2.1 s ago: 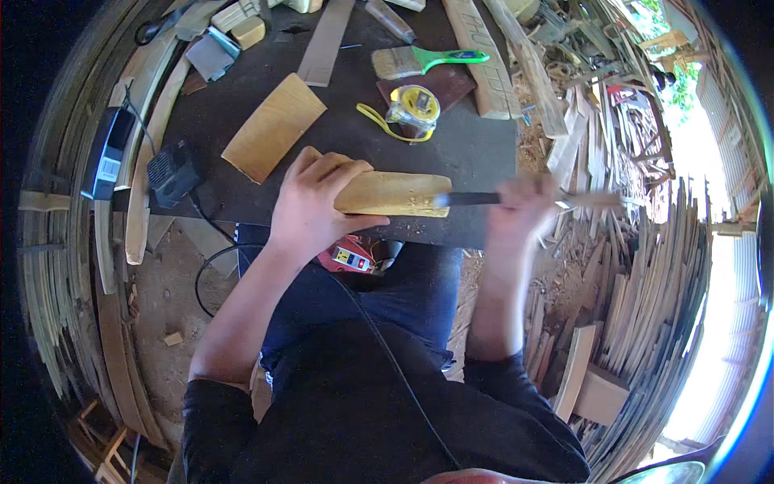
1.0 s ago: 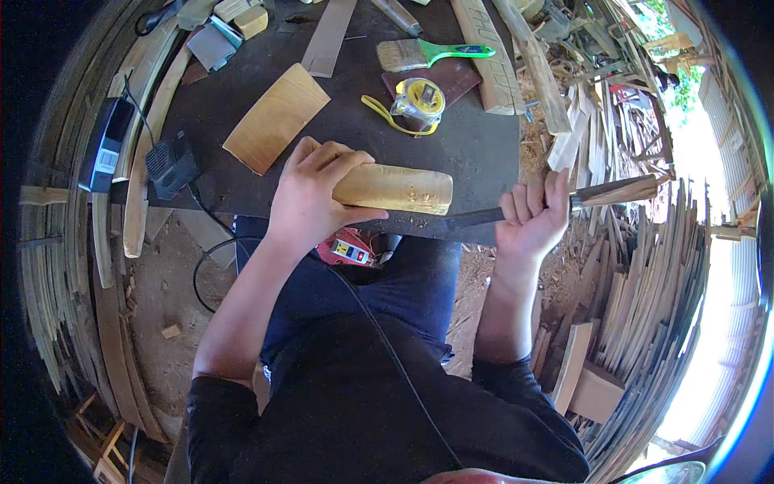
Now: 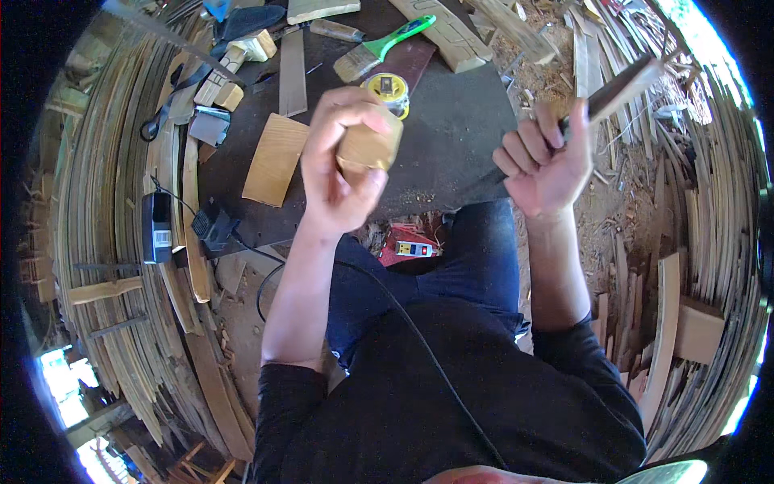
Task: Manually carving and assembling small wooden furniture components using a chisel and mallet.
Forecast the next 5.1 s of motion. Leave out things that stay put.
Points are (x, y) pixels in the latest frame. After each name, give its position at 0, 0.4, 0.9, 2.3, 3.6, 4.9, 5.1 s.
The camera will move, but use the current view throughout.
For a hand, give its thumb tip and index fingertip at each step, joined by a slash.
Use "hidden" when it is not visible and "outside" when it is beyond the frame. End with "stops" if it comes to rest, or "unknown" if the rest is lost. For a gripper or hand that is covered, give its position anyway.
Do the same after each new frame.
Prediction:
yellowish carved wooden block: (369, 148) (373, 138) (380, 141) (381, 139) (387, 133) (379, 139) (377, 139)
chisel with brown wooden handle: (565, 123) (463, 138) (485, 168) (434, 240) (496, 294) (428, 205) (482, 239)
left hand: (381, 167)/(373, 124) (380, 125)/(382, 103) (368, 109)/(399, 105) (373, 97)/(415, 97) (378, 96)/(416, 93) (334, 91)/(409, 85) (338, 93)/(404, 91)
right hand: (584, 104)/(557, 150) (437, 132)/(446, 168) (444, 165)/(473, 186) (404, 242)/(422, 229) (467, 282)/(458, 254) (416, 195)/(438, 220) (426, 204)/(450, 228)

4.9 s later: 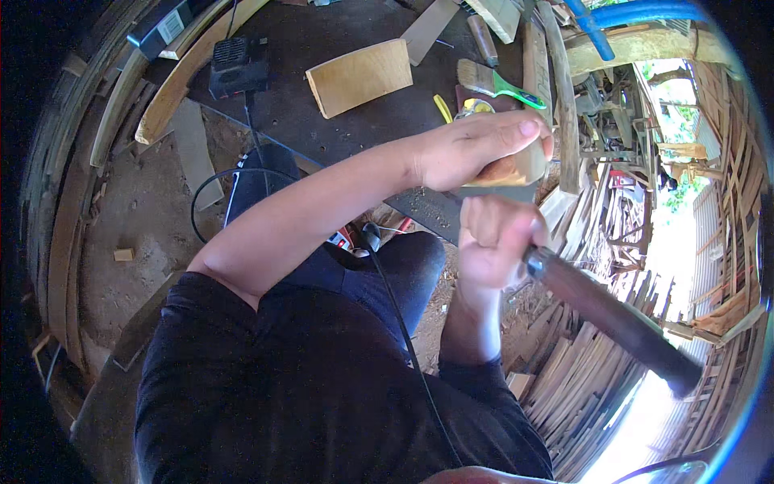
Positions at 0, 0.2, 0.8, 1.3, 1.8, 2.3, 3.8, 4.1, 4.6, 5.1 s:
yellowish carved wooden block: (505, 172) (502, 170) (499, 145) (490, 62) (484, 70) (478, 71) (476, 57) (485, 62) stops
chisel with brown wooden handle: (539, 261) (579, 311) (499, 205) (530, 133) (546, 154) (545, 154) (577, 142) (595, 155) (564, 125) (588, 156)
left hand: (544, 126)/(550, 163) (536, 125)/(545, 162) (511, 109)/(520, 130) (510, 6)/(514, 27) (508, 23)/(512, 36) (515, 23)/(514, 30) (507, 11)/(523, 51) (510, 16)/(521, 55) (504, 16)/(518, 51) (502, 11)/(513, 48)
right hand: (557, 256)/(520, 270) (571, 271)/(537, 285) (491, 169)/(463, 191) (520, 118)/(498, 117) (545, 141)/(503, 145) (538, 123)/(510, 146) (579, 93)/(532, 113) (603, 115)/(553, 128) (567, 94)/(528, 109) (576, 104)/(539, 120)

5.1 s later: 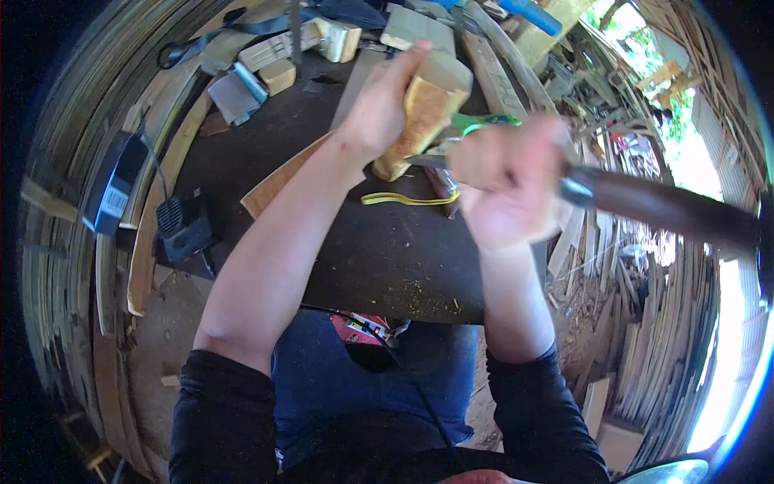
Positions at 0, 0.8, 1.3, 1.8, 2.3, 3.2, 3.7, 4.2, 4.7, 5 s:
yellowish carved wooden block: (424, 111) (405, 113) (405, 109) (397, 107) (380, 95) (320, 76) (328, 80) stops
chisel with brown wooden handle: (578, 185) (524, 156) (524, 144) (481, 150) (530, 152) (430, 109) (434, 112) (430, 112) (425, 111) (442, 116)
left hand: (412, 43)/(448, 78) (398, 37)/(446, 76) (392, 32)/(442, 59) (391, 37)/(440, 79) (364, 44)/(401, 58) (308, 37)/(351, 41) (323, 35)/(367, 48) stops
right hand: (536, 122)/(501, 166) (508, 100)/(480, 156) (517, 90)/(477, 142) (452, 106)/(432, 136) (506, 121)/(468, 131) (426, 83)/(390, 75) (429, 84)/(398, 70) (423, 83)/(397, 68) (417, 82)/(394, 69) (435, 85)/(404, 70)

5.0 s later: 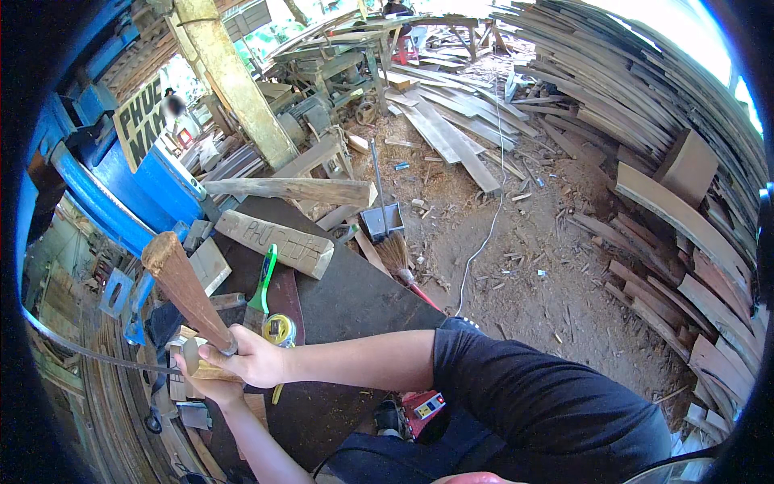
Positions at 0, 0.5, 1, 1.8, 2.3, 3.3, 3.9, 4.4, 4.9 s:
yellowish carved wooden block: (206, 367) (206, 362) (225, 350) (234, 337) (233, 348) (223, 341) stops
chisel with brown wooden handle: (227, 345) (232, 340) (231, 331) (257, 346) (261, 342) (235, 339) (240, 335) (247, 340) (252, 340)
left hand: (172, 358)/(194, 330) (178, 371)/(191, 333) (178, 342)/(207, 316) (192, 327)/(226, 307) (190, 338)/(226, 316) (190, 338)/(217, 316) stops
right hand: (201, 355)/(196, 354) (204, 351)/(194, 344) (204, 336)/(240, 348) (235, 349)/(263, 362) (233, 345)/(263, 359) (213, 322)/(247, 345) (211, 333)/(243, 352) (215, 338)/(248, 356) (218, 346)/(253, 359)

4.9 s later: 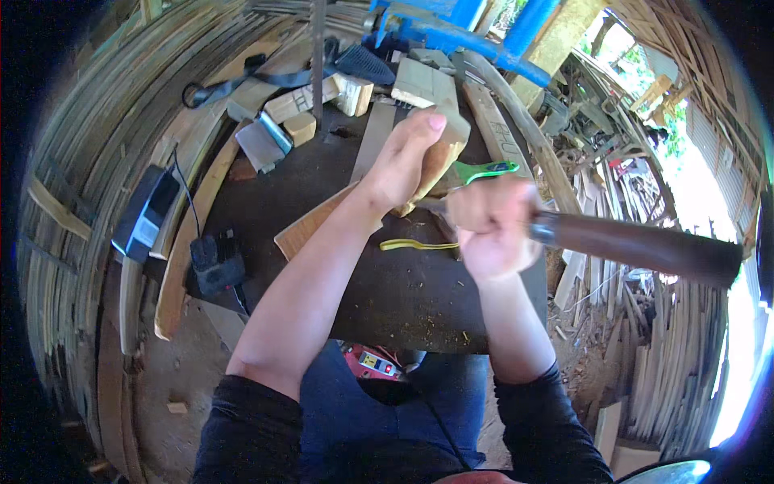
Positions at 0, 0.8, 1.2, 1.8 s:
yellowish carved wooden block: (437, 161) (425, 156) (391, 133) (376, 137)
chisel with brown wooden handle: (544, 227) (511, 202) (455, 195) (482, 186)
left hand: (435, 108)/(461, 132) (422, 101)/(452, 131) (367, 94)/(406, 107) (354, 89)/(395, 101)
right hand: (510, 181)/(487, 220) (494, 161)/(470, 204) (443, 160)/(431, 158) (487, 148)/(449, 179)

